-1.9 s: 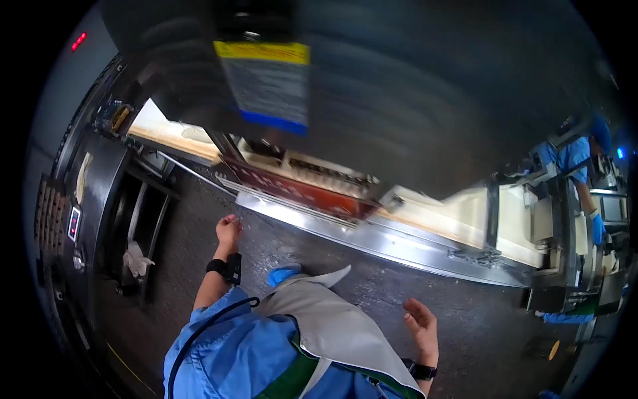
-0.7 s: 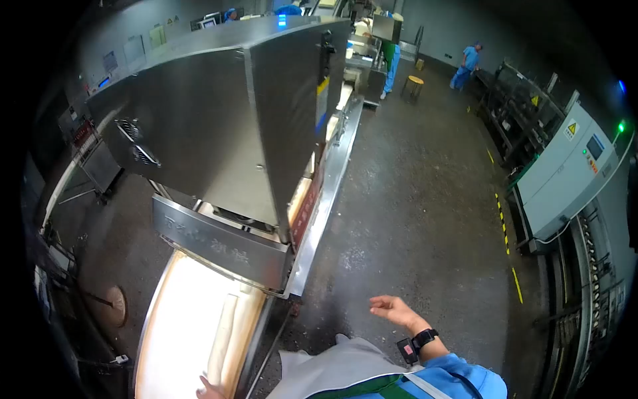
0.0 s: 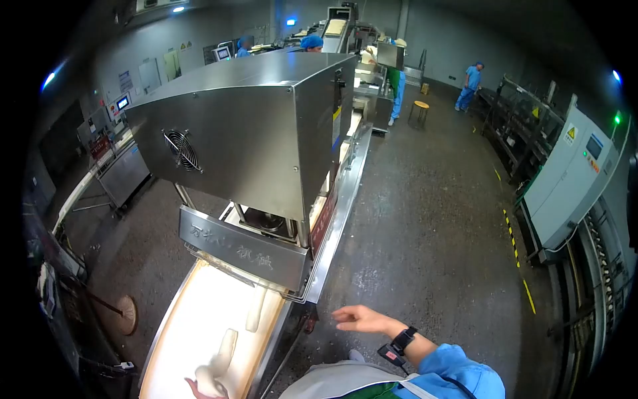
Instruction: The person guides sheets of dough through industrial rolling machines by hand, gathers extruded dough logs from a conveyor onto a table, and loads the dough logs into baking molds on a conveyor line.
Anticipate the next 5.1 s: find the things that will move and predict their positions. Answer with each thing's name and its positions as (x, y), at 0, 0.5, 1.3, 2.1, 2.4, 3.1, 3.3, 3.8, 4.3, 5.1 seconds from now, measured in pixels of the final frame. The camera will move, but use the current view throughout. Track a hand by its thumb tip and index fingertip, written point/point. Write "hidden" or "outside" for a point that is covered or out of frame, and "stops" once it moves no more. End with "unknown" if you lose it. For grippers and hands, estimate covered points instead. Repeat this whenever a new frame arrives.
pale dough log: (215, 369) (274, 348) (299, 337) (354, 330) (341, 335) (285, 388) outside hidden hidden hidden
pale dough log: (256, 308) (256, 308) (256, 308) (231, 356) (226, 363) outside outside hidden hidden hidden
pale dough log: hidden hidden hidden (257, 300) (257, 300) (257, 300) (257, 300) (257, 300) (257, 300) (242, 360)
left hand: (186, 373)/(194, 370) (228, 334)/(249, 344) (298, 355)/(273, 317) (238, 365)/(221, 356) (232, 372)/(216, 366) outside outside unknown
right hand: (338, 328)/(332, 314) (284, 360)/(259, 320) (302, 356)/(285, 336) (347, 339)/(347, 327) (335, 345)/(333, 336) outside outside unknown

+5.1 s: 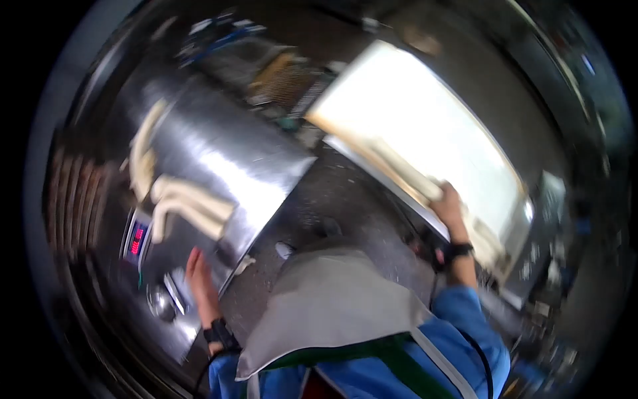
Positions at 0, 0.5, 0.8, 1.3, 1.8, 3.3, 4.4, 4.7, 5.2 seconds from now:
pale dough log: (419, 182) (187, 115) (85, 185) (133, 209) (129, 216) (249, 387) (141, 342) (121, 322) (88, 261)
left hand: (199, 259)/(195, 250) (181, 324)/(179, 319) (210, 356)/(209, 353) (236, 366)/(235, 365) (254, 372)/(253, 372) outside (113, 351)/(115, 352) (96, 327)/(97, 328) (61, 258)/(61, 259)
right hand: (429, 200)/(436, 188) (123, 211)/(112, 191) (87, 223)/(78, 212) (128, 238)/(120, 227) (118, 245)/(112, 230) outside (113, 355)/(112, 350) (91, 325)/(90, 321) (65, 265)/(64, 260)

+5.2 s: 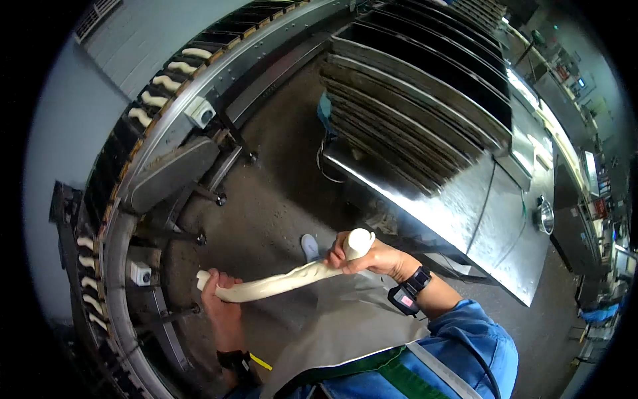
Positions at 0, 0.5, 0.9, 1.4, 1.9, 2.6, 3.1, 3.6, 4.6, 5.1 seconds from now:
pale dough log: (289, 281) (203, 90) (258, 19) outside (395, 2) (452, 43) (480, 71) (470, 68) (450, 36) (452, 39)
left hand: (215, 276)/(215, 280) (162, 117)/(161, 123) (241, 27)/(241, 28) outside (399, 2)/(399, 7) (449, 34)/(450, 41) (436, 24)/(437, 28) (419, 13)/(420, 17) (441, 32)/(447, 31) (433, 33)/(439, 32)
right hand: (345, 275)/(342, 257) (236, 105)/(240, 99) (284, 38)/(290, 39) (349, 5)/(352, 9) (401, 29)/(402, 32) (442, 47)/(448, 43) (468, 83)/(476, 91) (465, 80)/(471, 88) (447, 51)/(452, 54) (445, 54)/(446, 58)

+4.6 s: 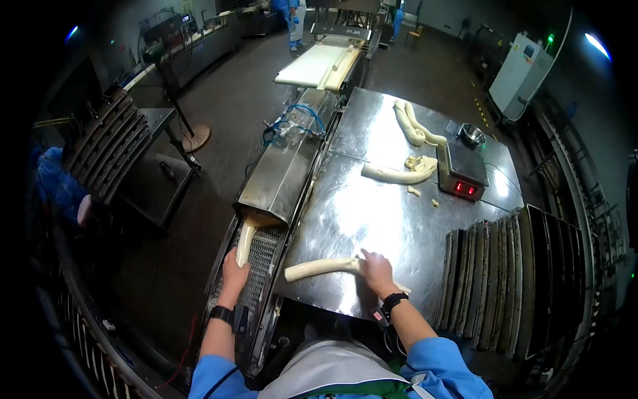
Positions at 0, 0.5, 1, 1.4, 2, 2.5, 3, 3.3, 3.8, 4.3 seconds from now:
pale dough log: (344, 265) (367, 265) (379, 264) (379, 264) (368, 244) (358, 240) stops
pale dough log: (245, 242) (242, 252) (312, 275) (353, 275) (351, 254) (343, 250) stops
pale dough log: hidden hidden hidden hidden (258, 233) (253, 235) (258, 250) (260, 256) (297, 296) (321, 283)
left hand: (246, 265)/(235, 250) (245, 279)/(232, 263) (306, 291)/(316, 282) (277, 274)/(300, 275) (259, 306)/(259, 301) (256, 247)/(247, 240) (260, 264)/(248, 258) (286, 269)/(275, 269) (339, 296)/(343, 293) (321, 282)/(321, 280)
right hand: (359, 267)/(359, 256) (395, 274)/(397, 271) (332, 288)/(337, 266) (367, 289)/(367, 271) (370, 271)/(368, 251) (383, 292)/(391, 274) (371, 293)/(374, 271) (364, 285)/(364, 257) (338, 283)/(339, 278) (367, 301)/(370, 270)

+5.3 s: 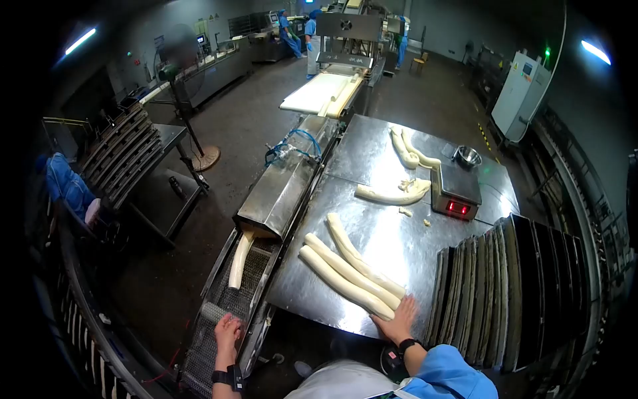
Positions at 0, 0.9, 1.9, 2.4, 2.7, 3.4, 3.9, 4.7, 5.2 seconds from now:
pale dough log: (240, 259) (236, 273) (292, 277) (324, 282) (332, 273) stops
pale dough log: hidden hidden (240, 256) (240, 256) (238, 258) (306, 288) (317, 289) (323, 281) (323, 281)
left hand: (237, 323)/(232, 313) (240, 311)/(230, 304) (269, 282)/(284, 282) (262, 276)/(246, 264) (237, 281)/(224, 268) (338, 305)/(323, 296) (336, 314)/(335, 301) (309, 300)/(301, 280) (338, 306)/(327, 296)
right hand: (374, 318)/(410, 297) (355, 305)/(371, 271) (331, 306)/(337, 290) (356, 313)/(360, 284) (357, 297)/(373, 257) (345, 300)/(361, 269) (365, 325)/(356, 298) (379, 310)/(398, 287) (374, 257)/(388, 244)

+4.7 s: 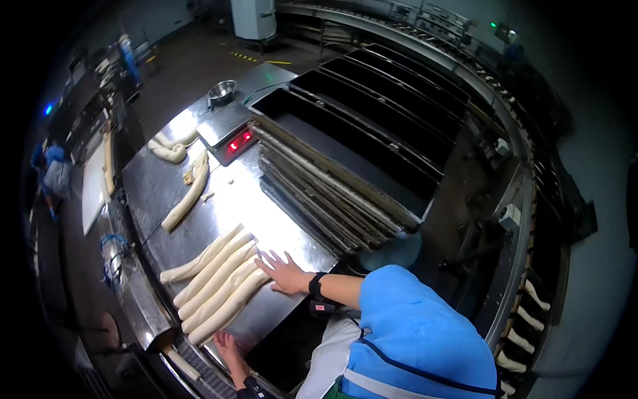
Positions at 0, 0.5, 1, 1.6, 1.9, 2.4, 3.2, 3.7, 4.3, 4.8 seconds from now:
pale dough log: (213, 269) (213, 269) (213, 269) (213, 269) (213, 269) (213, 269) (219, 314) outside (609, 273) (592, 256)
pale dough log: (218, 280) (218, 280) (218, 280) (218, 280) (218, 280) (218, 280) (293, 370) outside (596, 277) (584, 251)
pale dough log: (222, 293) (222, 293) (222, 293) (222, 293) (222, 293) (222, 293) (295, 376) outside (583, 276) (576, 245)
pale dough log: (229, 307) (229, 307) (229, 307) (229, 307) (229, 307) (229, 307) (243, 333) outside (581, 250) (587, 216)
pale dough log: (181, 363) (181, 363) (188, 376) (196, 395) (180, 369) (212, 316) (232, 351) outside (608, 239) (600, 215)
left hand: (231, 336)/(214, 330) (243, 319)/(236, 318) (208, 378)/(195, 382) (214, 397)/(216, 397) (166, 361)/(171, 357) (234, 307)/(235, 317) (251, 362)/(247, 352) outside (609, 244)/(605, 253) (594, 213)/(591, 219)
right hand: (268, 285)/(256, 256) (219, 258)/(217, 236) (238, 303)/(216, 278) (254, 295)/(230, 279) (233, 315)/(211, 300) (223, 293)/(206, 268) (242, 311)/(236, 313) outside (602, 283)/(599, 283) (588, 242)/(587, 250)

